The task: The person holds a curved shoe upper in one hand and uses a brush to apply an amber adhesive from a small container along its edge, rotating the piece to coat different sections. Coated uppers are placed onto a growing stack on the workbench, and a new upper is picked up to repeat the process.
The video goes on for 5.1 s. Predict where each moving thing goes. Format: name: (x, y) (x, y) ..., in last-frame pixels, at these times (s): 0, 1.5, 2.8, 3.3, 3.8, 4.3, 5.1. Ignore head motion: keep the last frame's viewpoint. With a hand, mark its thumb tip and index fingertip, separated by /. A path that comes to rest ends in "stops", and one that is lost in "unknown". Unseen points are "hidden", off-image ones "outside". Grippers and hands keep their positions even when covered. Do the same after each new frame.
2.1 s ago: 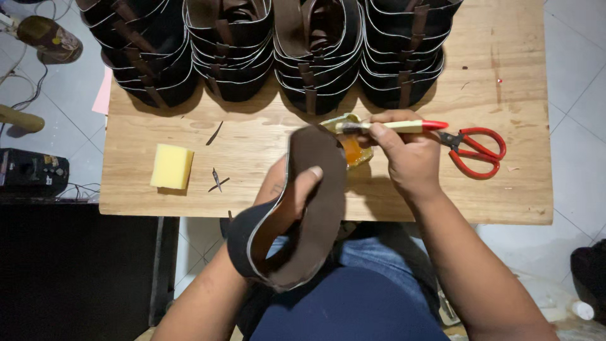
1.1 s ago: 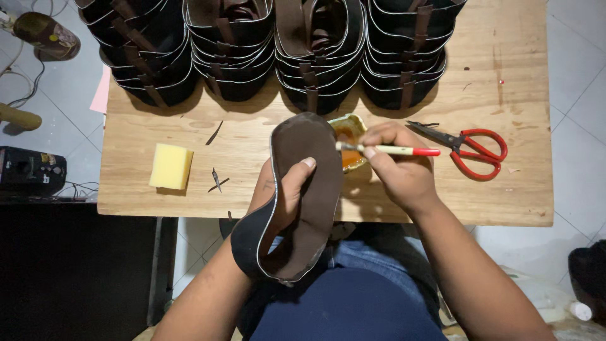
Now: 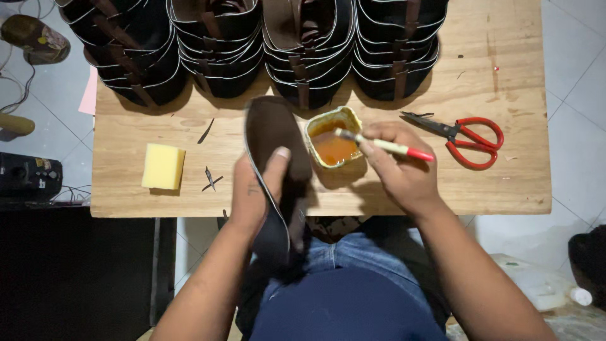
black shoe upper with brown lining: (279, 180) (297, 169) (286, 160) (286, 151) (294, 159) (285, 145) (285, 136)
glue brush with red-tipped handle: (383, 145) (389, 120) (380, 147) (378, 151) (376, 132) (378, 139) (372, 168)
left hand: (283, 150)/(290, 143) (323, 168)/(303, 182) (315, 153)/(311, 153) (306, 136)/(306, 149) (319, 156)/(314, 162) (306, 144)/(307, 138) (300, 131)/(303, 136)
right hand: (367, 150)/(367, 140) (366, 125)/(370, 116) (355, 152)/(358, 144) (353, 160)/(356, 150) (352, 136)/(353, 124) (358, 144)/(358, 132) (350, 168)/(350, 160)

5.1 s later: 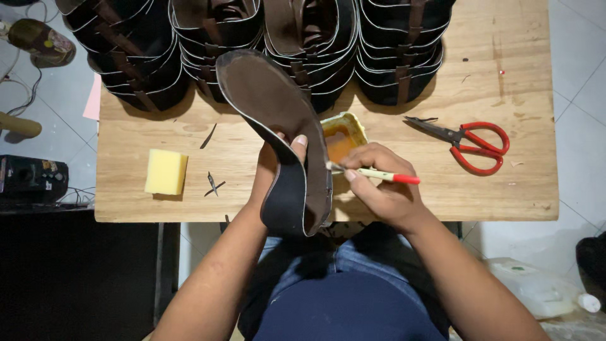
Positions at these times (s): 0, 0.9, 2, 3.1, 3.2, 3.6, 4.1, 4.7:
black shoe upper with brown lining: (287, 142) (280, 140) (284, 139) (259, 136) (263, 137) (278, 72) outside outside
glue brush with red-tipped handle: (375, 174) (377, 170) (375, 184) (387, 141) stops
left hand: (302, 138)/(305, 142) (297, 130)/(297, 133) (293, 127)/(293, 134) (285, 136)/(292, 131) (294, 137)/(302, 132) (263, 144)/(247, 115) (276, 145)/(252, 114) (280, 150)/(256, 122)
right hand: (352, 175)/(352, 166) (352, 170)/(351, 161) (354, 189)/(352, 184) (383, 159)/(386, 150) (363, 220)/(359, 182) (345, 188)/(340, 179) (339, 35)/(341, 28) outside

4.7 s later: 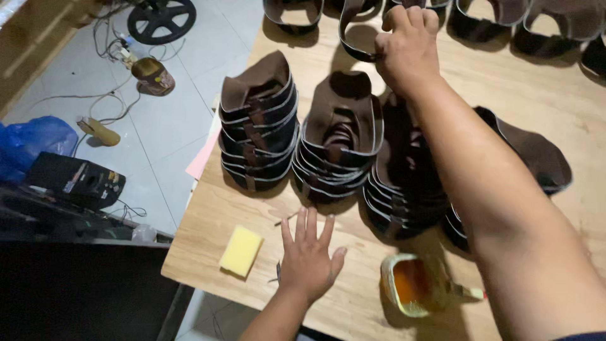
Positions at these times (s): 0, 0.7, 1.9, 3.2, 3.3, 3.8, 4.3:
black shoe upper with brown lining: (365, 27) outside (357, 34) hidden hidden hidden hidden
black shoe upper with brown lining: (532, 152) (532, 152) (532, 152) (424, 253) (384, 257) (317, 270) (323, 264)
glue brush with red-tipped handle: (466, 293) (466, 293) (466, 293) (466, 293) (466, 293) (458, 276) (481, 287)
left hand: (344, 249)/(327, 215) (347, 256)/(330, 220) (339, 246)/(325, 211) (349, 272)/(345, 238) (373, 313)/(379, 278) (352, 301)/(361, 278) (344, 295)/(354, 277)
right hand: (385, 48)/(379, 49) (359, 22)/(360, 30) (524, 110)/(526, 105) outside outside (462, 266)/(445, 280) (486, 278)/(469, 276)

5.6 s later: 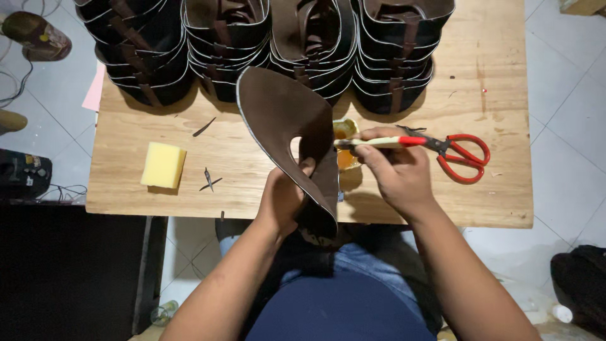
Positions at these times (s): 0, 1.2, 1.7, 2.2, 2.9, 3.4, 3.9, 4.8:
black shoe upper with brown lining: (295, 142) (309, 159) (257, 190) (305, 196) (316, 191) (309, 191) (308, 206) (300, 209)
glue brush with red-tipped handle: (381, 142) (370, 154) (371, 161) (365, 169) (369, 164) (365, 165) (368, 164) (369, 173)
left hand: (313, 162)/(316, 169) (312, 159)/(317, 161) (312, 155)/(321, 150) (305, 154)/(309, 150) (312, 170)/(317, 150) (307, 151)/(309, 138) (310, 156)/(304, 137) (310, 161)/(290, 126)
right hand: (366, 151)/(366, 138) (353, 155)/(357, 145) (349, 164)/(355, 154) (346, 174)/(346, 168) (348, 160)/(348, 147) (347, 166)/(351, 155) (349, 168)/(350, 160) (350, 177)/(351, 170)

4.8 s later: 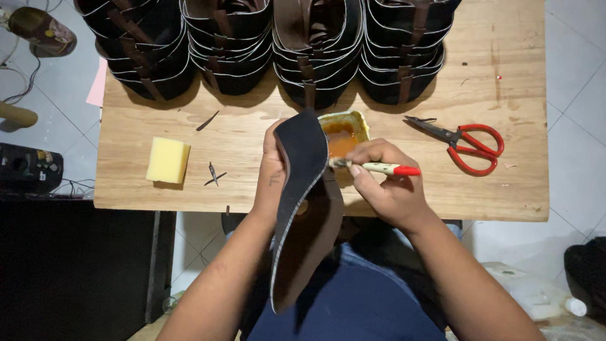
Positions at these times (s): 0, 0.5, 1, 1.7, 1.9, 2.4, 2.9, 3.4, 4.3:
black shoe upper with brown lining: (305, 204) (273, 213) (271, 207) (306, 205) (295, 205) (296, 197) (296, 201) (295, 201) (304, 206)
glue brush with red-tipped handle: (376, 167) (375, 136) (375, 132) (374, 156) (378, 155) (376, 154) (377, 155) (383, 152) (389, 157)
left hand: (314, 155)/(294, 119) (318, 186)/(310, 161) (292, 156)/(297, 151) (311, 153)/(305, 130) (312, 150)/(318, 149) (308, 148)/(313, 145) (318, 175)/(324, 159) (309, 181)/(312, 145) (326, 193)/(331, 172)
right hand: (356, 171)/(358, 163) (361, 141)/(358, 127) (362, 135)/(367, 122) (357, 161)/(357, 156) (358, 162)/(360, 153) (358, 159)/(359, 154) (360, 162)/(361, 153) (365, 157)/(365, 148) (369, 161)/(370, 156)

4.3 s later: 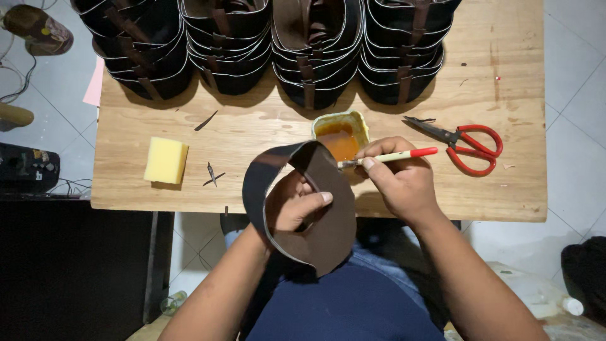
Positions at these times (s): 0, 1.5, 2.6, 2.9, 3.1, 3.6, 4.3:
black shoe upper with brown lining: (303, 207) (276, 175) (300, 169) (284, 167) (284, 178) (289, 177) (277, 181)
glue brush with red-tipped handle: (388, 157) (362, 128) (388, 134) (389, 144) (396, 141) (385, 141) (391, 144)
left hand: (325, 194)/(330, 173) (293, 165)/(297, 152) (325, 169)/(332, 155) (313, 156)/(319, 139) (320, 174)/(329, 163) (328, 178)/(339, 170) (314, 172)/(321, 187)
right hand: (369, 162)/(370, 156) (350, 131)/(363, 103) (368, 139)/(369, 131) (369, 151)/(372, 146) (377, 146)/(379, 140) (367, 146)/(370, 139) (373, 146)/(374, 139)

